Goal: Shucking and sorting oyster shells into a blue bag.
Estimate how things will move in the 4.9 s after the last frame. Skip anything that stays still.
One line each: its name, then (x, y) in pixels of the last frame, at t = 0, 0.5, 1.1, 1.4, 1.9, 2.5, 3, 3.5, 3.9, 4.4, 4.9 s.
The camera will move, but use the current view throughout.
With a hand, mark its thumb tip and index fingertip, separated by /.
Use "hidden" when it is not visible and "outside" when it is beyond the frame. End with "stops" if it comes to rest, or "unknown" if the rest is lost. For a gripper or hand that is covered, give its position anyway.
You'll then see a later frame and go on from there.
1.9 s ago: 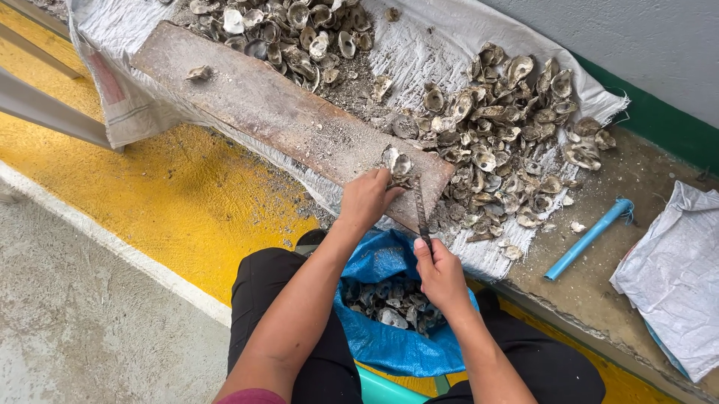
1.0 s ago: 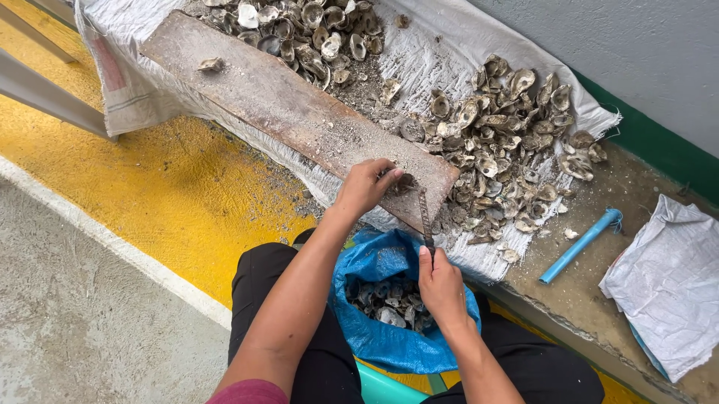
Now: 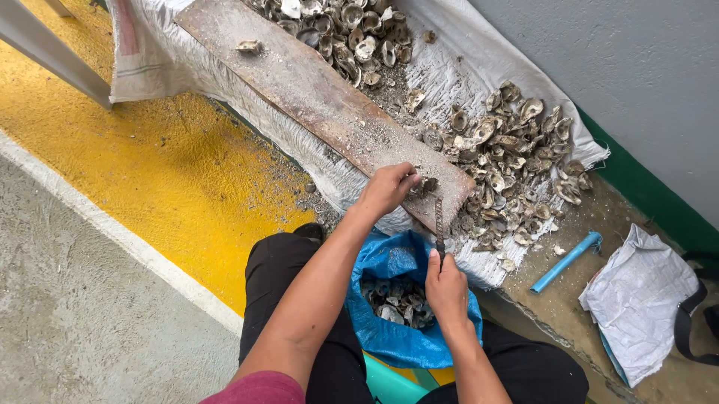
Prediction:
metal rod tool with black handle: (439, 233) (436, 243) (453, 230) (436, 238) (445, 236) (456, 236) (497, 240) (448, 233) (448, 233) (439, 237) (441, 233)
right hand: (433, 251)/(439, 271) (448, 255)/(444, 271) (441, 250)/(444, 271) (434, 258)/(437, 277) (436, 249)/(437, 266) (452, 248)/(443, 262) (478, 259)/(460, 276) (447, 249)/(440, 271) (447, 252)/(433, 277) (438, 254)/(434, 273) (438, 257)/(434, 270)

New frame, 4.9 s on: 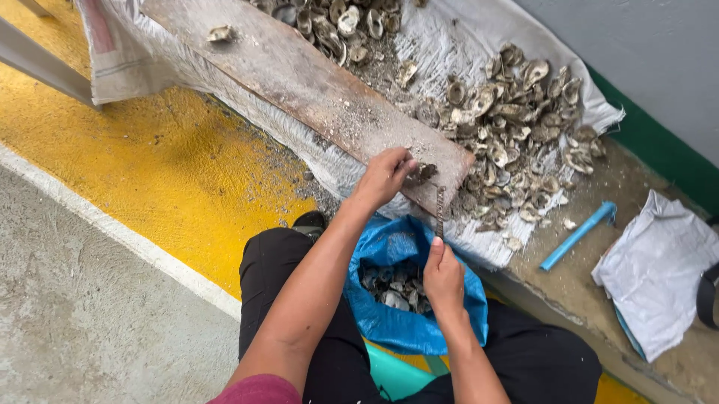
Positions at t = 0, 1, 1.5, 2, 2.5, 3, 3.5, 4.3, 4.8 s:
metal rod tool with black handle: (439, 221) (436, 222) (435, 223) (439, 222) (460, 223) (471, 225) (470, 220) (518, 218) (523, 217)
dark rough oyster shell: (422, 172) (421, 173) (421, 173) (422, 176) (420, 171) (417, 159) (445, 156) hidden hidden
pale cupped oyster shell: (455, 93) (455, 93) (455, 93) (455, 93) (455, 93) (455, 93) (455, 93) (455, 93) (442, 86)
left hand: (414, 164)/(409, 163) (414, 163)/(405, 163) (413, 164)/(406, 164) (413, 166)/(405, 165) (409, 161)/(405, 161) (406, 150)/(400, 151) (424, 156)/(422, 155) (371, 267)/(367, 269) (430, 89)/(415, 85)
right hand: (436, 246)/(434, 259) (433, 242)/(431, 257) (435, 247)/(433, 262) (435, 237)/(432, 249) (461, 243)/(445, 266) (471, 240)/(453, 261) (472, 232)/(456, 256) (508, 226)/(500, 248) (507, 224)/(504, 246)

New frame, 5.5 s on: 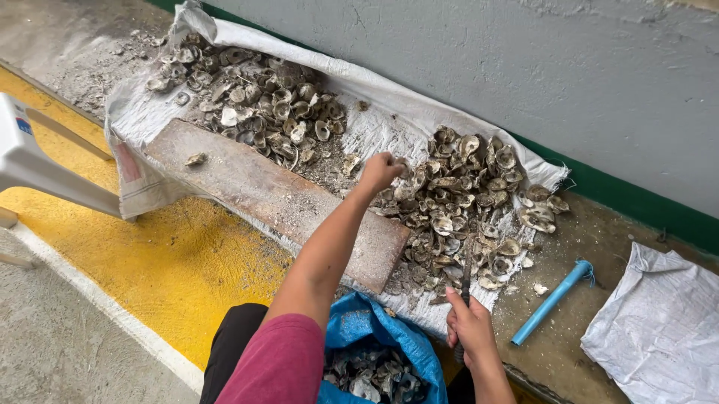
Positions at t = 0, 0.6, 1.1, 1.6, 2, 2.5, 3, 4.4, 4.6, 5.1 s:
metal rod tool with black handle: (465, 285) (427, 285) (423, 286) (404, 279) (399, 281) (394, 285) (386, 286) (398, 287) (409, 287) (399, 287)
pale cupped oyster shell: (400, 168) (349, 243) (349, 241) (354, 248) stops
left hand: (402, 170)/(395, 170) (351, 244)/(347, 238) (359, 243)/(355, 236) (356, 232)/(347, 237) stops
right hand: (450, 290)/(456, 312) (415, 293)/(422, 314) (408, 293)/(415, 312) (402, 297)/(405, 321) (397, 304)/(407, 326) (392, 305)/(405, 330) (383, 308)/(394, 327) (394, 305)/(402, 331) (400, 303)/(405, 330) (393, 303)/(401, 327)

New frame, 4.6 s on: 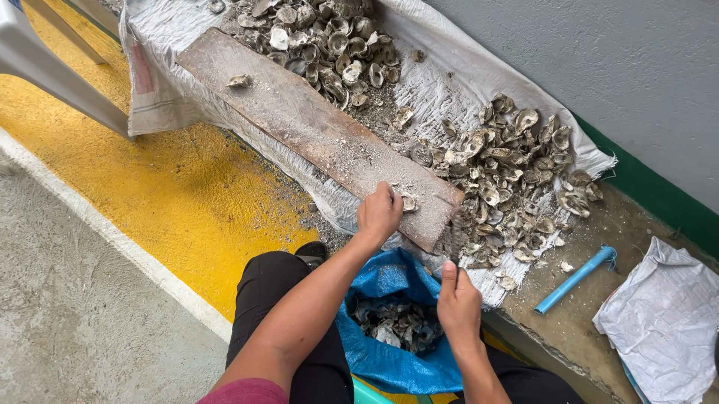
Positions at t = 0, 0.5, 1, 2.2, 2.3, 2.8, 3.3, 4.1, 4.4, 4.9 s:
metal rod tool with black handle: (455, 249) (443, 248) (457, 249) (454, 250) (455, 249) (453, 249) (490, 264) (487, 264) (486, 262) (493, 266)
pale cupped oyster shell: (408, 203) (409, 203) (406, 198) (403, 194) (406, 193) (413, 194) (441, 245) (451, 252) (448, 255) (450, 241)
left hand: (397, 196)/(389, 198) (400, 193)/(390, 195) (394, 198)/(396, 194) (396, 199)/(398, 201) (400, 198)/(400, 200) (408, 199)/(401, 202) (428, 239)/(436, 230) (434, 244)/(453, 235) (438, 248)/(446, 238) (436, 241)/(439, 227)
right hand: (447, 264)/(444, 289) (438, 263)/(439, 287) (450, 265)/(443, 287) (451, 265)/(444, 293) (451, 265)/(445, 292) (448, 265)/(442, 290) (475, 266)/(467, 268) (471, 264)/(468, 263) (473, 265)/(467, 265) (485, 260)/(476, 264)

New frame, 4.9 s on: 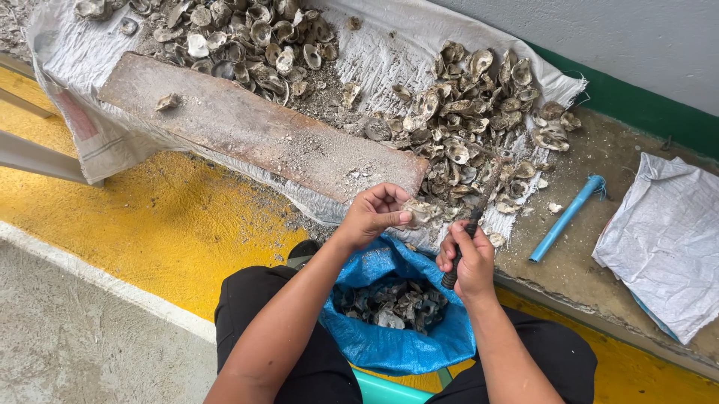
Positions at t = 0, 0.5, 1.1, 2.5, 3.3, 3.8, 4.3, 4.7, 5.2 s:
metal rod tool with black handle: (470, 229) (458, 223) (445, 222) (419, 216) (439, 202) (446, 205) (442, 202) (476, 193) (504, 189)
pale cupped oyster shell: (420, 212) (399, 168) (391, 166) (380, 172) (380, 171) (378, 149) (390, 184) (391, 279) hidden
left hand: (406, 215)/(407, 200) (391, 183)/(383, 170) (390, 181)/(380, 168) (372, 184)/(375, 181) (369, 186)/(379, 180) (364, 154)/(363, 146) (387, 195)/(388, 193) (374, 301)/(384, 291) (388, 115)/(391, 110)
right hand: (460, 224)/(453, 230) (450, 242)/(437, 258) (439, 240)/(431, 257) (417, 231)/(422, 249) (437, 217)/(427, 242) (440, 220)/(438, 244) (442, 217)/(444, 240) (471, 208)/(464, 233) (493, 204)/(487, 230)

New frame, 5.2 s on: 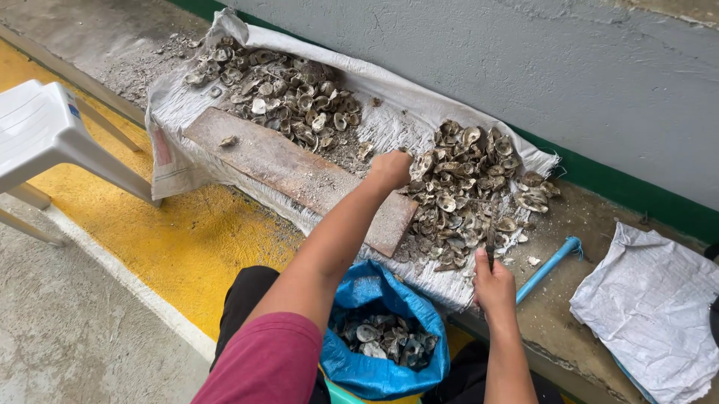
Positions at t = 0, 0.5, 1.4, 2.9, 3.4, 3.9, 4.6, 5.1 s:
metal rod tool with black handle: (491, 239) (489, 243) (446, 255) (407, 260) (409, 260) (413, 257) (432, 266) (421, 256)
small gray-brown oyster shell: (402, 153) (407, 139) (373, 214) (365, 215) (365, 214) (364, 211) (373, 214) (369, 207)
left hand: (402, 173)/(405, 170) (406, 143)/(392, 146) (376, 225)/(381, 219) (384, 219)/(378, 219) (385, 218)/(380, 219) (385, 218)/(379, 218) (385, 223)/(380, 221) (385, 216)/(380, 217)
right hand: (480, 250)/(475, 274) (476, 247)/(474, 273) (440, 270)/(436, 292) (404, 274)/(412, 293) (408, 270)/(413, 287) (412, 271)/(415, 293) (426, 280)/(430, 301) (415, 269)/(421, 292)

